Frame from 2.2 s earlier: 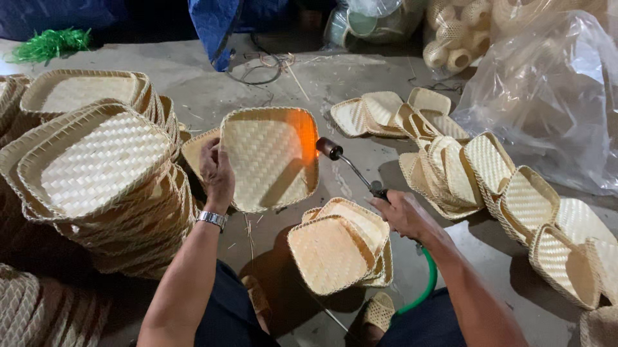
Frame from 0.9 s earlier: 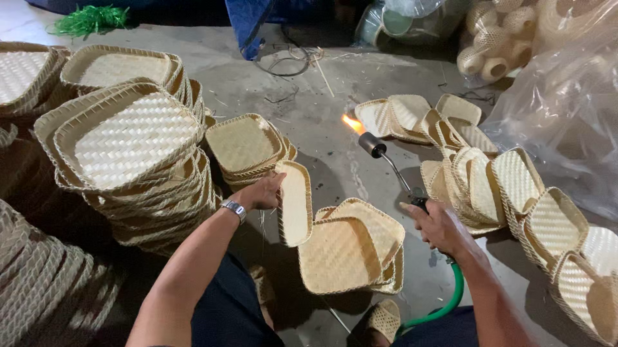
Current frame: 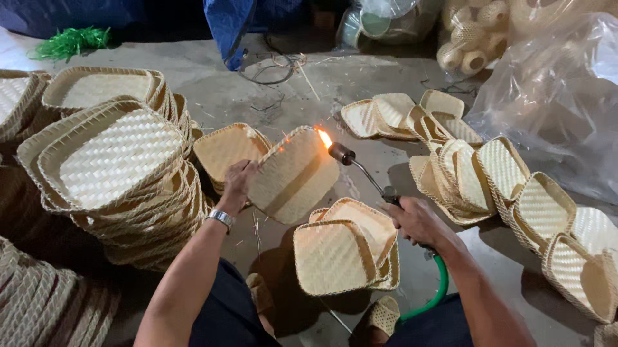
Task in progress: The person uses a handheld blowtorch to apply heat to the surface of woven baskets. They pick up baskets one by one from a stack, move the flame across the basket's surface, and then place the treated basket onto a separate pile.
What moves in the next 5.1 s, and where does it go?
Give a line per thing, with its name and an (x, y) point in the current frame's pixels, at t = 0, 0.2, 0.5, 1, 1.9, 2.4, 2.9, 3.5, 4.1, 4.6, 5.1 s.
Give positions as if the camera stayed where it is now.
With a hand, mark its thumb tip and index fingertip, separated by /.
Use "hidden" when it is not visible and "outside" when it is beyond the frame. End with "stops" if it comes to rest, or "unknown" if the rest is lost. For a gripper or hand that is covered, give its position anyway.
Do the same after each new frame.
blowtorch with green hose: (374, 182) (371, 181) (379, 179) (347, 185) (361, 163) (380, 160) (370, 181) (351, 169) (374, 183) (418, 167) (414, 169)
square woven bamboo basket: (293, 175) (291, 164) (286, 154) (297, 146) (286, 133) (287, 129) (278, 119) (297, 134) (274, 123) (230, 146) (230, 146)
left hand: (257, 164)/(259, 169) (247, 161)/(251, 162) (237, 159)/(240, 160) (255, 157)/(261, 157) (239, 155)/(243, 150) (233, 153)/(235, 147) (227, 149)/(230, 144) (242, 153)/(245, 149) (246, 147)/(248, 146) (266, 204)/(258, 196) (310, 269)/(300, 266)
right hand: (381, 206)/(396, 224) (385, 205)/(398, 223) (386, 203)/(399, 222) (360, 209)/(373, 224) (369, 192)/(379, 198) (387, 185)/(399, 201) (381, 210)/(395, 227) (369, 200)/(378, 215) (388, 209)/(396, 223) (428, 199)/(438, 219) (419, 205)/(434, 217)

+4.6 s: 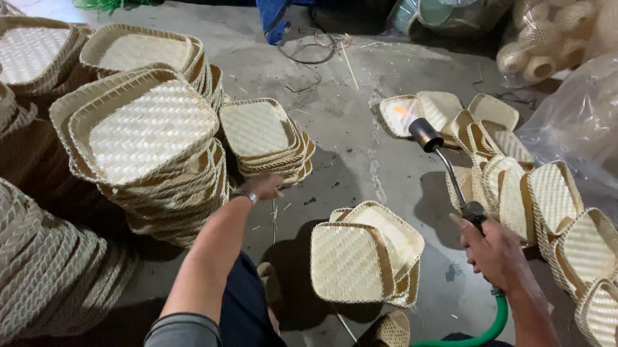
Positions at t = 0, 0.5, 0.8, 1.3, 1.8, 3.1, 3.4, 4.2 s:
blowtorch with green hose: (456, 183) (450, 184) (446, 188) (414, 203) (394, 188) (387, 205) (380, 222) (371, 173)
square woven bamboo basket: (351, 262) (352, 262) (348, 260) (330, 173) (325, 183) (325, 156) (315, 147) (341, 167)
left hand: (284, 192)/(277, 182) (318, 263)/(309, 258) (316, 244)/(313, 241) (282, 153)/(280, 159) (292, 156)/(291, 160) (277, 145)/(276, 136) (270, 141)/(269, 133) (286, 152)/(292, 142)
right hand: (460, 221)/(467, 244) (448, 225)/(462, 240) (446, 226)/(459, 241) (421, 227)/(432, 245) (403, 220)/(406, 230) (397, 228)/(414, 236) (392, 245)/(403, 248) (391, 203)/(395, 213)

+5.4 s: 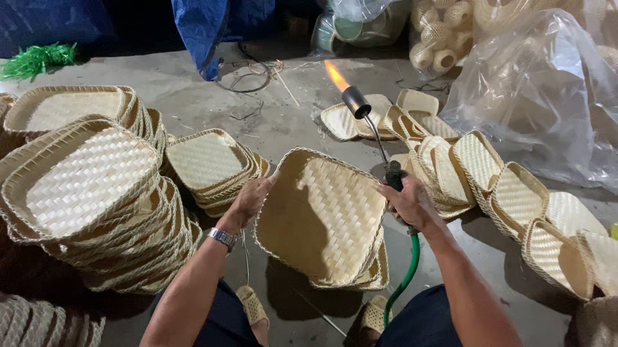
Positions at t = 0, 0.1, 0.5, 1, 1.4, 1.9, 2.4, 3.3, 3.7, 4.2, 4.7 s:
blowtorch with green hose: (381, 149) (384, 147) (330, 180) (321, 178) (349, 170) (350, 176) (348, 193) (321, 210) (344, 193) (341, 179) (380, 164)
square woven bamboo basket: (320, 216) (312, 208) (287, 174) (280, 175) (277, 171) (271, 164) (259, 151) (256, 147) (260, 149) (285, 186) (265, 206)
left hand: (270, 176)/(265, 196) (260, 172)/(258, 189) (244, 163)/(246, 166) (244, 165)/(243, 164) (238, 162)/(239, 165) (230, 159)/(232, 160) (217, 156)/(221, 155) (216, 156)/(219, 154) (217, 156)/(220, 154) (245, 175)/(247, 159) (255, 204)/(257, 196)
right hand: (379, 185)/(388, 188) (380, 182)/(391, 190) (346, 205)/(356, 217) (342, 203)/(350, 211) (361, 195)/(375, 209) (362, 200)/(377, 210) (360, 215)/(377, 221) (339, 230)/(349, 231) (355, 212)/(370, 223) (356, 199)/(361, 212) (385, 192)/(395, 209)

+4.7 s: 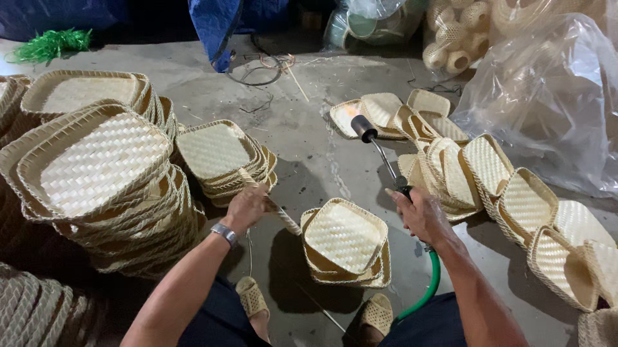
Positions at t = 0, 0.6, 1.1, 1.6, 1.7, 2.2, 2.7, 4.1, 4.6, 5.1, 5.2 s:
blowtorch with green hose: (389, 165) (341, 191) (361, 181) (352, 183) (340, 184) (369, 178) (361, 193) (352, 181) (326, 191) (332, 198) (339, 194)
square woven bamboo basket: (271, 203) (276, 182) (270, 171) (270, 164) (276, 165) (270, 153) (258, 139) (270, 153) (281, 140) (259, 135) (260, 135)
left hand: (262, 200)/(264, 193) (255, 170)/(251, 168) (233, 162)/(235, 165) (235, 162)/(238, 163) (238, 162)/(243, 163) (219, 158)/(222, 156) (202, 155)/(207, 151) (247, 149)/(252, 155) (242, 151)/(247, 150) (218, 150)/(223, 144) (218, 151)/(223, 144)
right hand: (393, 193)/(403, 211) (364, 214)/(374, 228) (376, 206)/(385, 224) (370, 210)/(375, 224) (363, 211)/(370, 225) (380, 203)/(394, 221) (378, 217)/(392, 234) (374, 203)/(380, 221) (348, 216)/(353, 226) (353, 221)/(366, 233) (355, 215)/(370, 229)

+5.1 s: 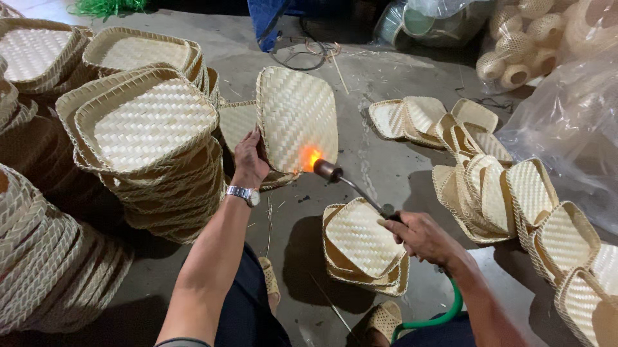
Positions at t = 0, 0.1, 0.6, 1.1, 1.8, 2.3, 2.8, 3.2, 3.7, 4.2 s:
blowtorch with green hose: (366, 196) (374, 194) (379, 190) (422, 163) (444, 169) (458, 177) (447, 182) (440, 184) stops
square woven bamboo basket: (297, 120) (299, 121) (309, 131) (314, 122) (273, 140) (271, 141) (273, 142) (270, 134) (261, 132) (266, 136)
left hand: (257, 130)/(263, 125) (258, 131)/(263, 125) (270, 135)/(275, 134) (297, 139)/(296, 138) (322, 212)/(311, 210) (259, 150)/(234, 147) (249, 155)/(233, 149) (237, 144)/(237, 146) (248, 152)/(233, 148) (256, 152)/(236, 150)
right hand: (385, 223)/(396, 237) (388, 218)/(400, 234) (391, 214)/(396, 227) (435, 204)/(432, 221) (453, 205)/(456, 223) (470, 220)/(472, 233) (460, 225)/(462, 221) (448, 220)/(454, 222) (452, 217)/(448, 212) (443, 217)/(453, 230)

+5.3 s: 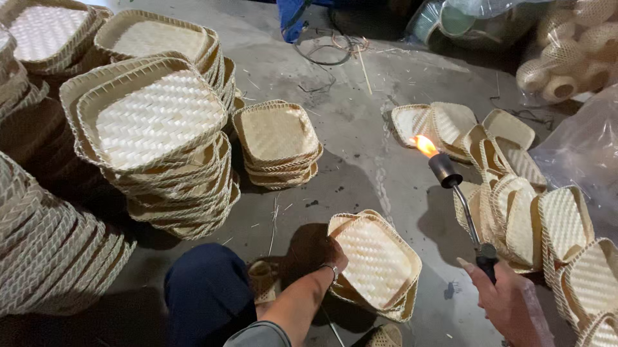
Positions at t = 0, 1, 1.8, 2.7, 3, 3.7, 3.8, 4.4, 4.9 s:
blowtorch with green hose: (469, 219) (463, 218) (458, 225) (428, 203) (444, 210) (453, 220) (454, 221) (420, 231) (416, 230)
square woven bamboo basket: (376, 260) (386, 260) (372, 168) (371, 191) (365, 185) (358, 164) (358, 162) (356, 148) (357, 146)
left hand: (338, 249)/(333, 236) (355, 255)/(356, 254) (324, 161)/(321, 166) (328, 171)/(329, 166) (320, 169)/(319, 164) (304, 159)/(308, 156) (305, 158)/(309, 153) (304, 151)/(308, 145) (306, 152)/(310, 148)
right hand: (468, 267)/(481, 282) (459, 239)/(466, 259) (461, 252)/(474, 278) (436, 235)/(448, 250) (449, 240)/(458, 259) (454, 247)/(471, 273) (454, 248)/(472, 275) (429, 260)/(447, 271) (427, 256)/(436, 269)

